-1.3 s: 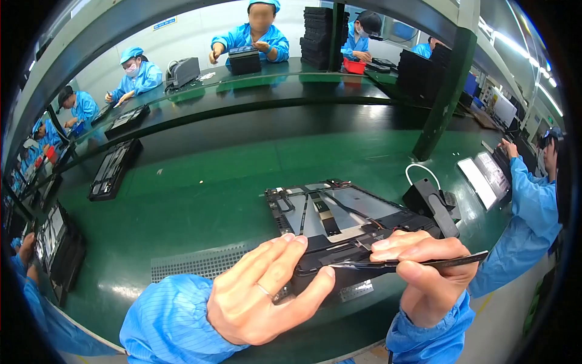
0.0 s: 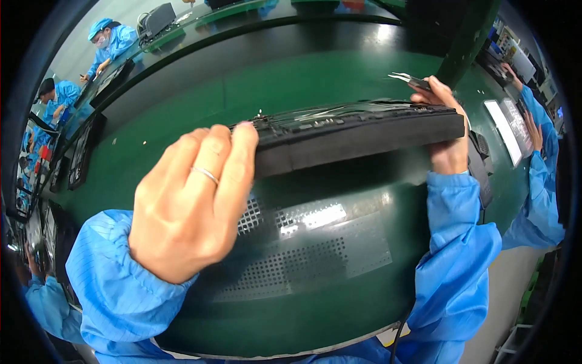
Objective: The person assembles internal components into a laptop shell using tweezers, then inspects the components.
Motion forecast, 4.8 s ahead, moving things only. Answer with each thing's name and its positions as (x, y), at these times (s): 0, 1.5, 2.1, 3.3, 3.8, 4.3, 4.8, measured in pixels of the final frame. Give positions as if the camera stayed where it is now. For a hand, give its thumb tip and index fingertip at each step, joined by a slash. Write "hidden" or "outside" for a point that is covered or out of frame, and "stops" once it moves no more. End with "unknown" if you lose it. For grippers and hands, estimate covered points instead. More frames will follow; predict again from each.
black tweezers: (414, 82) (400, 225) (418, 213) hidden (373, 265) (411, 298) (393, 312)
laptop shell on black foam tray: (341, 135) (320, 146) (336, 193) hidden (340, 207) (334, 221) (209, 149)
left hand: (226, 174)/(241, 127) (286, 232)/(292, 221) (276, 260)/(277, 225) unknown
right hand: (438, 85)/(427, 79) (392, 229)/(390, 223) (428, 210)/(424, 199) unknown

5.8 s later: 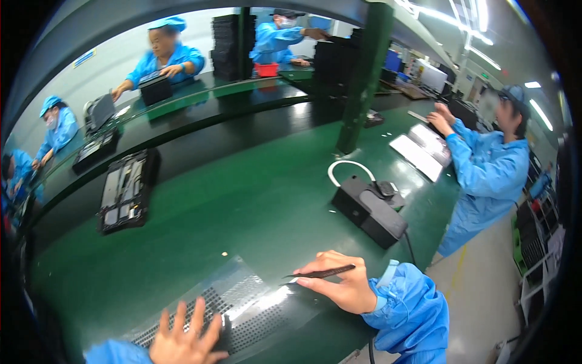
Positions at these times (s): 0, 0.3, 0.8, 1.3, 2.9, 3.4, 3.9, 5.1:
black tweezers: (320, 273) (248, 242) (168, 297) (162, 301) hidden hidden hidden (173, 288)
left hand: (222, 356)/(212, 319) outside/(199, 341) outside unknown
right hand: (302, 283)/(302, 274) (232, 260)/(232, 255) (158, 301)/(163, 303) (153, 306)/(158, 308) unknown

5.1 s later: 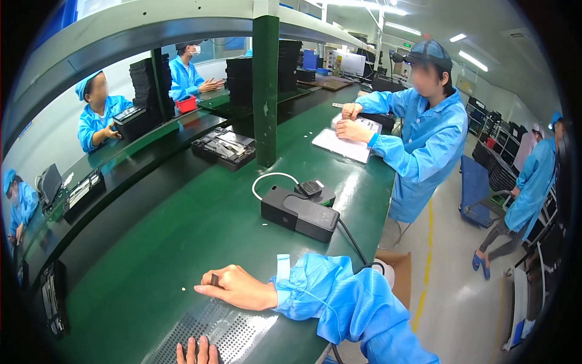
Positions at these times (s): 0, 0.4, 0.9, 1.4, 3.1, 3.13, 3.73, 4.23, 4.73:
black tweezers: (214, 280) (214, 284) (221, 282) (232, 279) stops
left hand: outside/(211, 346) outside/(211, 348) outside/(213, 349) outside/(222, 351) stops
right hand: (198, 289)/(213, 292) (201, 295)/(212, 295) (205, 288)/(209, 287) (215, 287)/(216, 284) stops

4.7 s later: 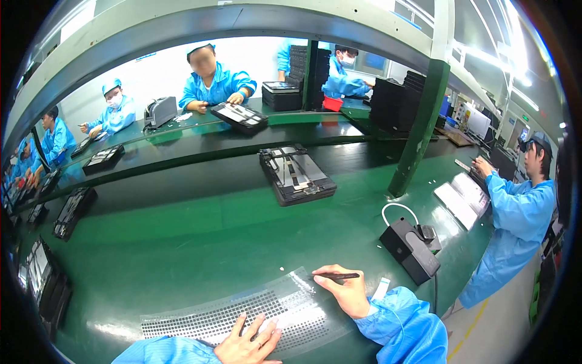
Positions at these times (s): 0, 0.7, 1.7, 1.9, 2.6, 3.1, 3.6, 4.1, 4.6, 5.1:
black tweezers: (334, 276) (334, 272) (356, 291) (346, 294) (349, 297) (346, 295) (341, 292) (381, 209) (282, 192) (275, 191)
laptop shell on black foam tray: (296, 174) (296, 174) (296, 174) (296, 174) (296, 174) (296, 174) (296, 174) (296, 174) (236, 191) (241, 191)
left hand: (276, 363)/(276, 333) (278, 362)/(278, 332) (266, 340)/(271, 317) (280, 334)/(291, 312) (296, 329)/(301, 311) (292, 332)/(302, 309) (290, 331)/(298, 311) (264, 313)/(267, 285) (220, 236)/(204, 212) (217, 235)/(217, 206)
right hand: (317, 279)/(316, 273) (317, 276)/(318, 270) (341, 297)/(339, 291) (329, 302)/(329, 294) (334, 304)/(333, 297) (332, 300)/(331, 295) (330, 297)/(329, 295) (375, 211)/(373, 208) (274, 193)/(274, 192) (269, 193)/(268, 192)

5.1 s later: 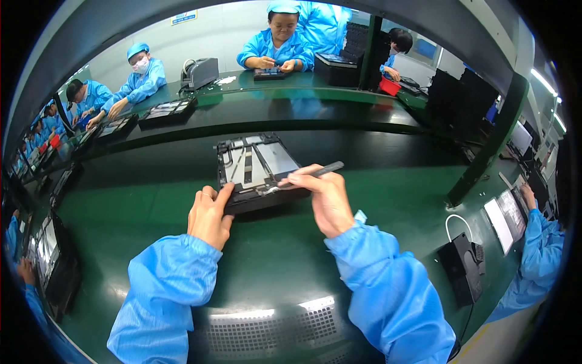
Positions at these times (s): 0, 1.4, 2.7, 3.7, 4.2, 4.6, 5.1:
black tweezers: (305, 177) (464, 358) outside (476, 344) (517, 246) (436, 227) outside
laptop shell on black foam tray: (259, 171) outside outside (444, 355) (446, 282) (379, 288) (319, 335)
left hand: (226, 219)/(230, 185) outside/(361, 363) outside outside/(437, 357) (319, 282)/(341, 258) (273, 315)/(305, 293) outside/(290, 363)
right hand: (296, 178)/(295, 176) (451, 363)/(455, 353) outside (448, 327)/(475, 317) (519, 235)/(518, 228) (453, 227)/(449, 221) outside

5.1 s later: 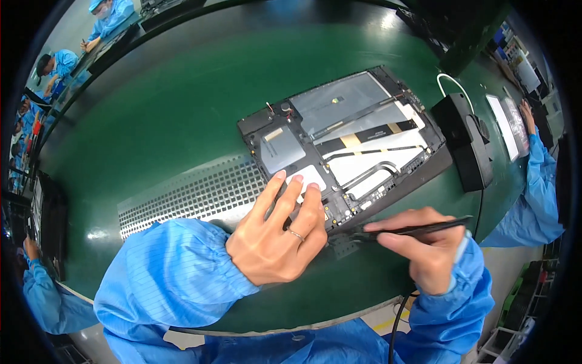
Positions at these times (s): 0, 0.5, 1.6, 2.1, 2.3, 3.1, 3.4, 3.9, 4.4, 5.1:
black tweezers: (411, 229) (393, 229) (484, 143) (480, 134) (480, 137) (477, 139) (479, 135) (487, 172) (461, 163) (427, 159)
laptop shell on black foam tray: (344, 147) (338, 149) (412, 119) (410, 109) (408, 111) (404, 112) (404, 110) (349, 63) (213, 26) (185, 24)
left hand: (310, 225)/(310, 214) (306, 225)/(303, 219) (351, 194)/(364, 143) (352, 191)/(362, 134) (350, 193)/(360, 139) (345, 196)/(354, 143) (343, 193)/(355, 140) (258, 140)/(264, 98) (234, 58)/(221, 41) (241, 200)/(275, 163)
right hand: (393, 232)/(392, 219) (366, 235)/(366, 225) (483, 142)/(482, 132) (471, 133)/(471, 121) (473, 134)/(472, 126) (467, 138)/(465, 127) (475, 135)/(473, 124) (479, 172)/(484, 163) (444, 160)/(450, 153) (416, 156)/(419, 149)

